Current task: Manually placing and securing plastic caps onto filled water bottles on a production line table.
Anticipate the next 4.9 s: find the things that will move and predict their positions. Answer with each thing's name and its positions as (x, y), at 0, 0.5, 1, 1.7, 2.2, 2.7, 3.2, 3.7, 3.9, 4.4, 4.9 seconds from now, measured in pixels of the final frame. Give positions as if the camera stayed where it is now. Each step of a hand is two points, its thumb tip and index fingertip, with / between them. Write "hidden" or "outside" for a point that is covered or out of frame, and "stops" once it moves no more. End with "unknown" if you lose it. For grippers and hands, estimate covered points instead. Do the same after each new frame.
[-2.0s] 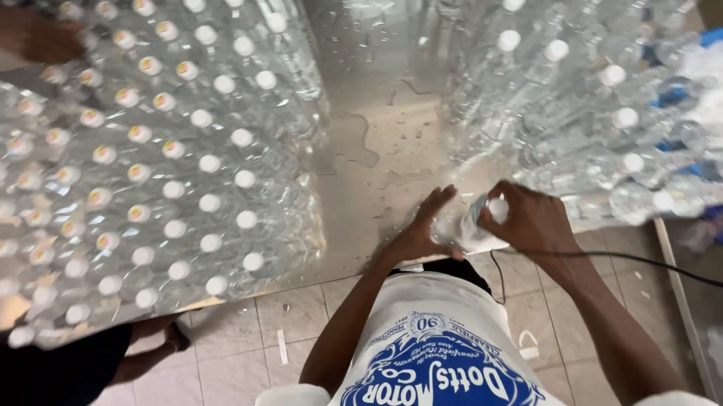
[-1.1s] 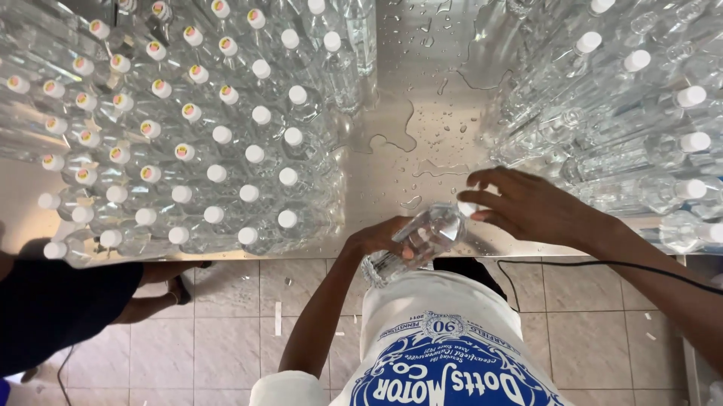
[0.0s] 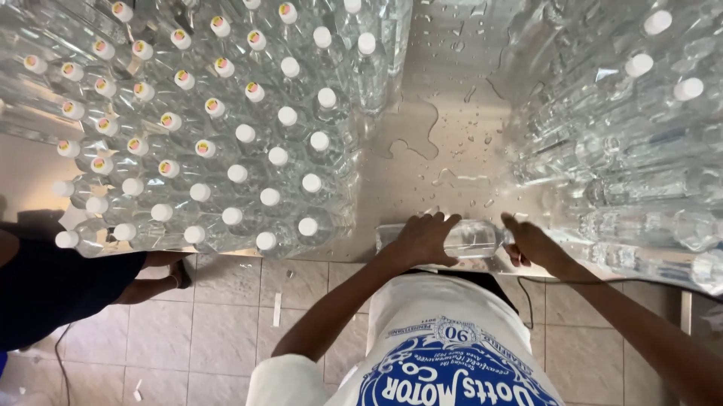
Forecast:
clear water bottle with white cap: (443, 239) (391, 143) (365, 106) (373, 103) stops
clear water bottle with white cap: hidden hidden hidden (693, 270) (642, 306) (543, 315) (494, 307) (480, 296) (473, 277) (391, 172) (370, 144)
left hand: (456, 264)/(460, 218) (407, 160)/(374, 162) (375, 130)/(374, 130) (434, 188)/(433, 176) (611, 345)/(606, 254) (531, 322)/(511, 266) (492, 322)/(486, 267) (490, 319)/(476, 266) (477, 299)/(486, 256) (408, 168)/(355, 165) (382, 164)/(370, 178)
right hand: (507, 218)/(504, 243) (376, 115)/(387, 105) (442, 193)/(436, 174) outside (630, 302)/(644, 291) (600, 288)/(573, 259) (540, 278)/(535, 258) (527, 255)/(543, 282) (512, 261)/(526, 282) (686, 255)/(659, 291) outside

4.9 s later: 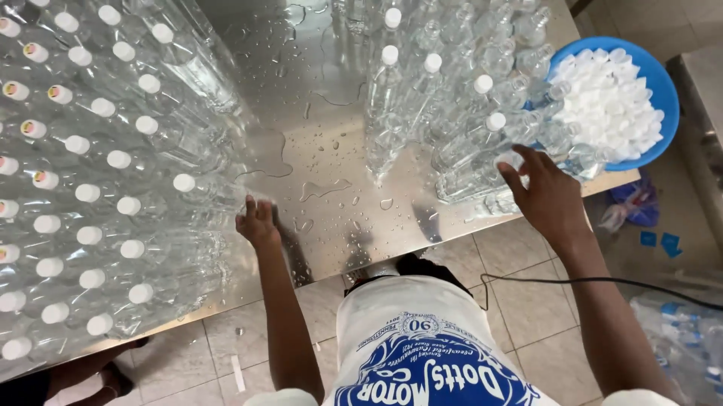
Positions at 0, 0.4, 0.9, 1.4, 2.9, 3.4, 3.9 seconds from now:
clear water bottle with white cap: (480, 180) (453, 192) (355, 240) (324, 249) (343, 312) (354, 263) (240, 228)
left hand: (250, 196)/(245, 213) (259, 200)/(246, 199) (363, 256)/(356, 226) (338, 249)/(330, 235) (335, 319)/(374, 294) (365, 277)/(365, 235) (277, 220)/(219, 241)
right hand: (503, 168)/(512, 147) (466, 188)/(484, 176) (373, 169)/(375, 161) (351, 194)/(342, 183) (392, 282)/(391, 255) (407, 235)/(428, 249) (455, 191)/(459, 189)

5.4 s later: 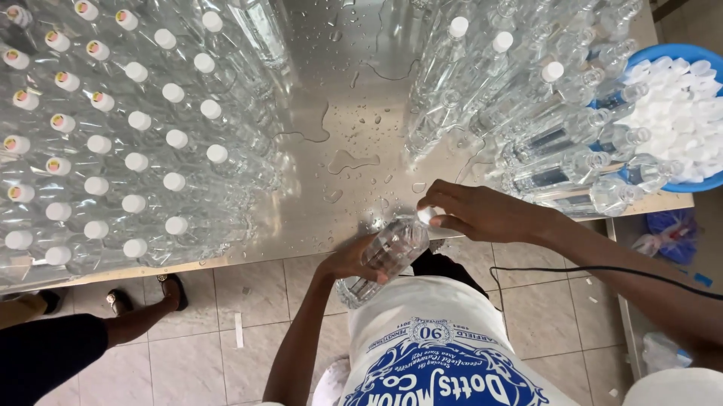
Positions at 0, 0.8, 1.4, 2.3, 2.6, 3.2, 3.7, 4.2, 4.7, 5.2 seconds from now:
clear water bottle with white cap: (384, 259) (380, 280) (371, 245) (241, 212) stops
clear water bottle with white cap: (512, 106) (512, 106) (512, 106) (512, 106) (512, 108) (477, 167) (368, 226) (355, 240) (357, 247) (379, 279)
left hand: (378, 279)/(391, 240) (371, 299)/(393, 249) (383, 263)/(384, 217) (270, 230)/(262, 225) (263, 212)/(252, 225) (333, 215)/(316, 202) (381, 225)/(375, 213) (359, 244)/(365, 226) (369, 263)/(373, 231) (377, 272)/(381, 249)
right hand: (433, 222)/(427, 209) (440, 276)/(434, 248) (428, 208)/(443, 234) (427, 161)/(419, 155) (530, 87)/(552, 63) (496, 161)/(508, 144) (390, 157)/(388, 147) (372, 173)/(358, 171) (386, 190)/(391, 186) (418, 227)/(429, 224)

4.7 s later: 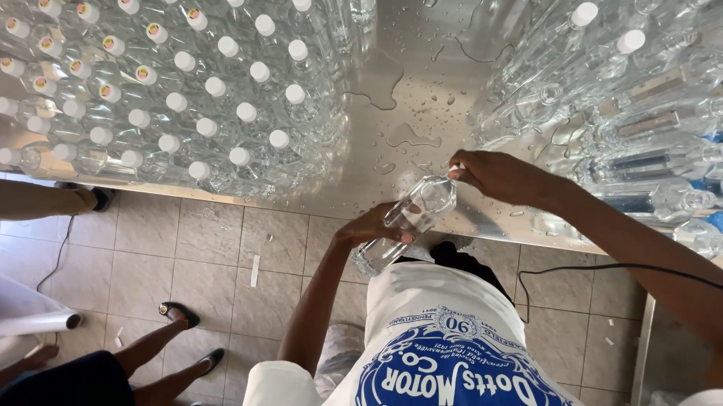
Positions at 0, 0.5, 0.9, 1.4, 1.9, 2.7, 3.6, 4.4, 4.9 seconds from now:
clear water bottle with white cap: (407, 222) (416, 259) (398, 231) (301, 203) (300, 189) (295, 194) stops
clear water bottle with white cap: (582, 83) (582, 83) (582, 83) (582, 83) (591, 81) (522, 227) (400, 211) (402, 211) (407, 223)
left hand: (411, 241)/(420, 211) (410, 251)/(418, 231) (405, 251)/(402, 204) (323, 196)/(277, 213) (326, 190)/(264, 204) (501, 285)/(503, 191) (412, 205)/(410, 198) (408, 206)/(418, 197) (409, 244)/(422, 205)
right hand: (451, 173)/(454, 170) (474, 219)/(484, 219) (456, 195)/(474, 227) (496, 189)/(507, 214) (639, 21)/(652, 13) (543, 202)/(555, 193) (457, 182)/(454, 178) (458, 188)/(456, 188) (463, 183)/(453, 159)

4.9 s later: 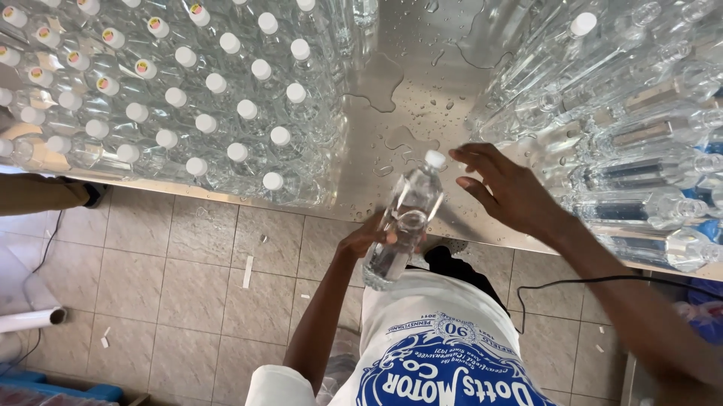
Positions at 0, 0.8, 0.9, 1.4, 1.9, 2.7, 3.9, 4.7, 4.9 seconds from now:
clear water bottle with white cap: (404, 222) (430, 234) (430, 238) (406, 243) (415, 242) outside outside stops
left hand: (406, 242)/(420, 205) (425, 265)/(433, 209) (422, 271)/(435, 215) (405, 261)/(420, 218) (415, 269)/(424, 219) (394, 180)/(356, 140) (387, 183)/(349, 141) (403, 191)/(394, 185) (407, 195)/(401, 190)
right hand: (462, 181)/(452, 158) (481, 201)/(511, 235) (485, 200)/(522, 243) (464, 210)/(458, 190) (472, 216)/(480, 243) outside unknown

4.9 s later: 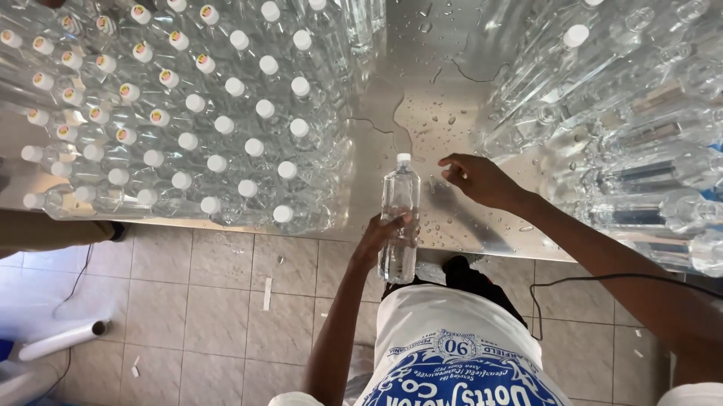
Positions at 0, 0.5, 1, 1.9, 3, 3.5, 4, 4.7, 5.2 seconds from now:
clear water bottle with white cap: (399, 220) (411, 226) (439, 231) (438, 258) (418, 108) (395, 41) outside stops
clear water bottle with white cap: hidden hidden hidden hidden hidden hidden hidden (490, 33) (405, 177)
left hand: (417, 215)/(412, 209) (424, 239)/(421, 213) (440, 268)/(433, 216) (441, 283)/(445, 232) (421, 168)/(374, 121) (400, 183)/(376, 140) (399, 188)/(376, 145) (404, 184)/(372, 141) (428, 213)/(392, 137)
right hand: (445, 172)/(441, 166) (444, 167)/(432, 158) (484, 193)/(524, 215) (500, 218)/(517, 232) (413, 60)/(425, 54) unknown

